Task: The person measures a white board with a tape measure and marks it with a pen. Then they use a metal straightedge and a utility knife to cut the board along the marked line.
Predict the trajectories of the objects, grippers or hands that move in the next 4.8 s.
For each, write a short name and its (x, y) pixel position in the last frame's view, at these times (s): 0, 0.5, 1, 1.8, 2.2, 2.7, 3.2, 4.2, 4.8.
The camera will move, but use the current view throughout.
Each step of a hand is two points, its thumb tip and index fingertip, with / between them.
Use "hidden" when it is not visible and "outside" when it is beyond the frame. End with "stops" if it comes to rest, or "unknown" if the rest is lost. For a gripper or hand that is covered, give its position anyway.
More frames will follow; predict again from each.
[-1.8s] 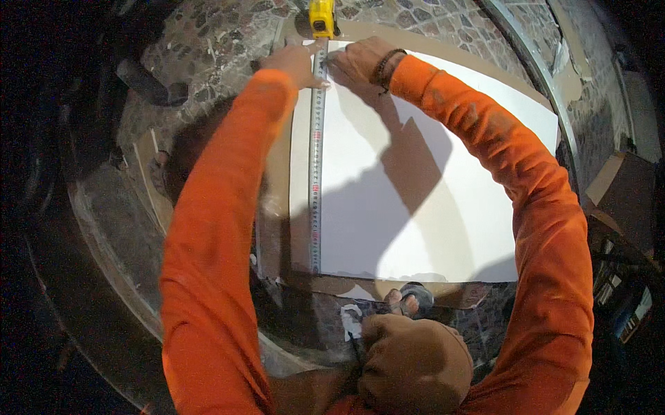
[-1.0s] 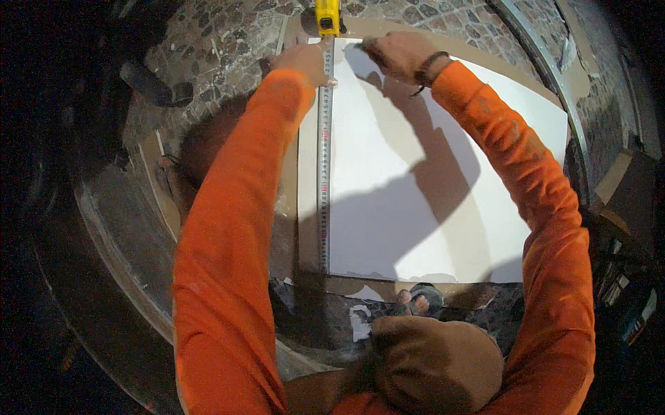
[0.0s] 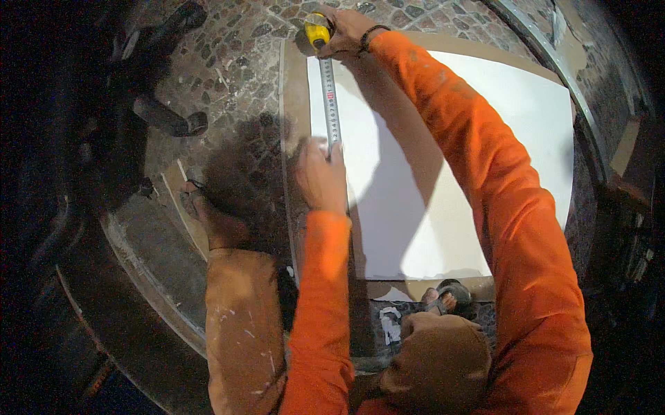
yellow tape measure: (317, 34) (330, 27) (484, 161) (495, 59) (490, 53) (498, 54) (499, 53) (483, 52) (489, 51)
left hand: (336, 148)/(323, 144) (349, 222)/(345, 217) (465, 240)/(457, 228) (484, 226)/(474, 218) (485, 224)/(475, 221) (485, 226)/(475, 216) (482, 224)/(495, 192) (485, 148)/(487, 122) (485, 118)/(483, 81)
right hand: (319, 50)/(311, 19) (321, 44)/(318, 14) (491, 48)/outside (490, 64)/(488, 15) (483, 66)/(480, 18) (488, 71)/(486, 22) (490, 74)/(488, 24) (479, 68)/(474, 19) (485, 62)/(481, 24)

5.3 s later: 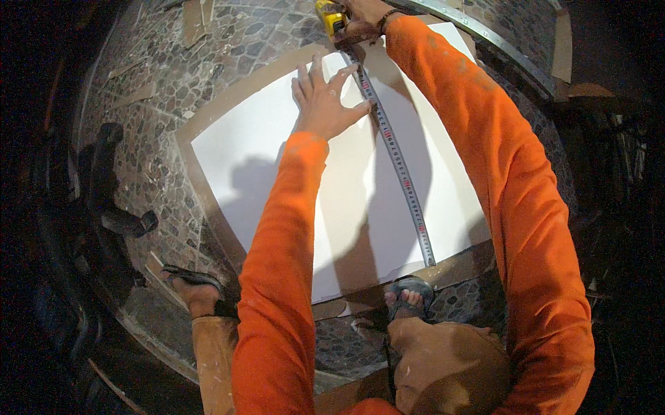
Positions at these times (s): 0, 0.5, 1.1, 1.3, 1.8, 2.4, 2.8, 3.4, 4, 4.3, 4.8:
yellow tape measure: (331, 19) (329, 27) (383, 131) (406, 128) (332, 37) (328, 29) outside (380, 67) (363, 69) (359, 66) (366, 64)
left hand: (368, 105)/(354, 67) (373, 106)/(349, 66) (367, 100)/(336, 59) (382, 99)/(350, 57) (382, 102)/(341, 62) (407, 168)/(386, 161) (338, 201)/(335, 199) (198, 151)/(195, 152) (239, 184)/(231, 183) (210, 170)/(210, 165) (252, 155)/(240, 137)
right hand: (343, 40)/outside (346, 44)/(318, 10) (330, 37)/(305, 5) (345, 31)/(323, 1) (339, 44)/(318, 7) (348, 45)/(323, 4) (361, 7)/outside (359, 74)/(409, 60) (341, 77)/(386, 55) stops

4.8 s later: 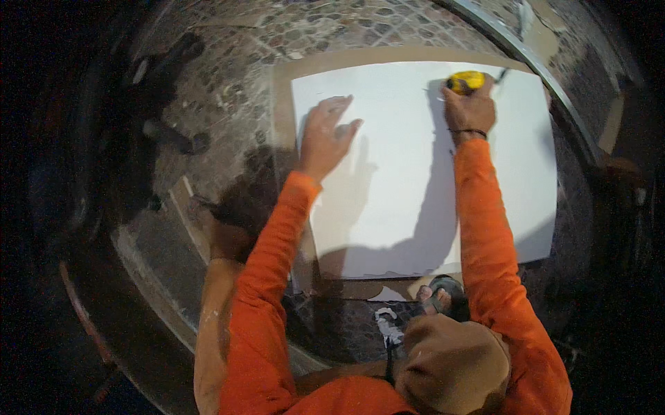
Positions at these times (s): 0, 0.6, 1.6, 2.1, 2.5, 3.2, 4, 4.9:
yellow tape measure: (467, 82) (435, 103) (510, 92) (542, 90) (546, 93) (546, 94) (546, 96) (538, 92)
left hand: (351, 116)/(345, 96) (398, 106)/(404, 113) (298, 103)/(284, 109) (378, 117)/(343, 97) (399, 120)/(367, 96) (396, 121)/(377, 94) (400, 122)/(382, 92) (406, 121)/(398, 92)
right hand: (442, 87)/(479, 81) (409, 103)/(444, 95) (493, 90)/(521, 91) (534, 94)/(555, 95) (530, 99)/(547, 97) (528, 93)/(553, 96) (533, 97)/(551, 99) (520, 91)/(547, 91)

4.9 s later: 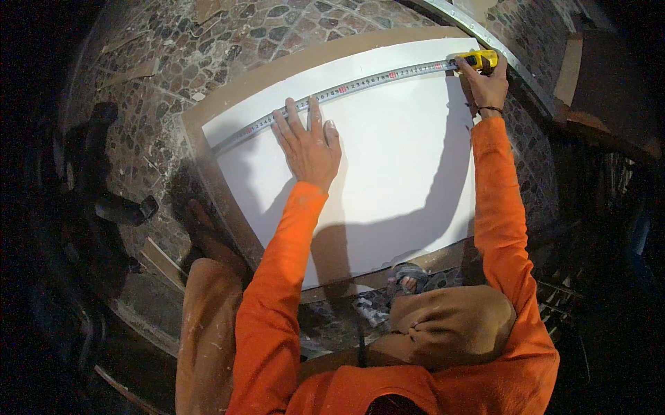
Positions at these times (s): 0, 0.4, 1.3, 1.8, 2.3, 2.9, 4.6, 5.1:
yellow tape measure: (478, 61) (478, 60) (474, 60) (471, 60) (467, 60) (450, 60) (476, 57) (475, 56)
slim utility knife: hidden hidden (419, 101) (434, 84) (434, 81) (432, 75) hidden hidden
left hand: (330, 126)/(314, 99) (360, 119)/(346, 89) (360, 121)/(357, 87) (356, 122)/(356, 89) (353, 121)/(354, 91) (366, 116)/(372, 83) (397, 66)/(413, 62) (408, 83)/(429, 63)
right hand: (457, 59)/(491, 52) (457, 58)/(490, 52) (420, 109)/(423, 102) (432, 93)/(440, 89) (434, 92)/(441, 87) (432, 91)/(437, 79) (452, 57)/(489, 52) (452, 58)/(489, 49)

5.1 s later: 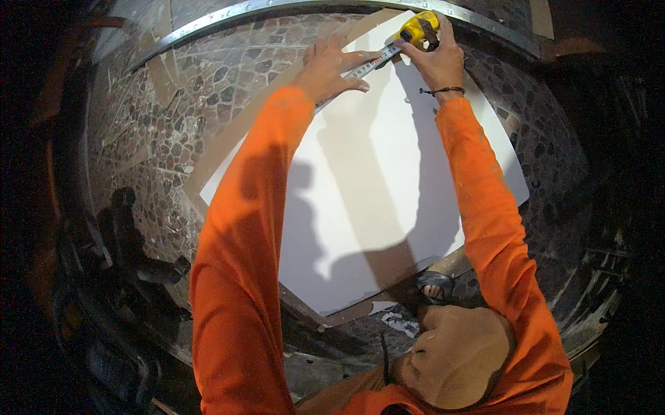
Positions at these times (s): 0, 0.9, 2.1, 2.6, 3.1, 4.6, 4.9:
yellow tape measure: (420, 29) (417, 30) (419, 31) (418, 31) (417, 33) (415, 39) (478, 173)
left hand: (366, 89)/(378, 59) (358, 73)/(391, 52) (358, 67)/(395, 53) (356, 72)/(391, 54) (358, 74)/(385, 51) (261, 166)/(254, 150) (336, 256)/(331, 252)
right hand: (396, 44)/(432, 13) (390, 86)/(399, 85) (392, 87)/(396, 81) (389, 88)/(395, 89) (386, 84)/(395, 85) (423, 33)/(421, 11) (482, 165)/(484, 139)

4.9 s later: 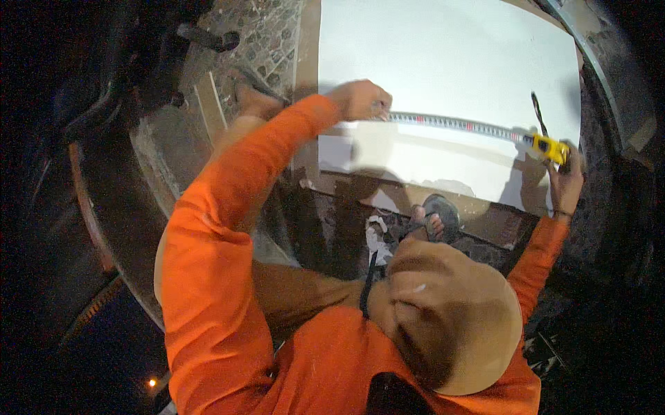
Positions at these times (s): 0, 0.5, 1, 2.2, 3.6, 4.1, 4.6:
yellow tape measure: (550, 149) (538, 195) (528, 181) (551, 194) (550, 193) stops
slim utility knife: hidden hidden hidden hidden (518, 199) (512, 192) (507, 192)
left hand: (384, 117)/(380, 113) (394, 143)/(392, 142) (392, 150)/(392, 149) (484, 161)/(509, 181) (493, 167)/(533, 179) (496, 165)/(535, 177) (489, 157)/(532, 176)
right hand: (547, 159)/(562, 143) (531, 201)/(547, 185) (529, 194)/(543, 172) (551, 205)/(568, 186) (515, 201)/(515, 205) (506, 197)/(507, 203) (502, 201)/(504, 203)

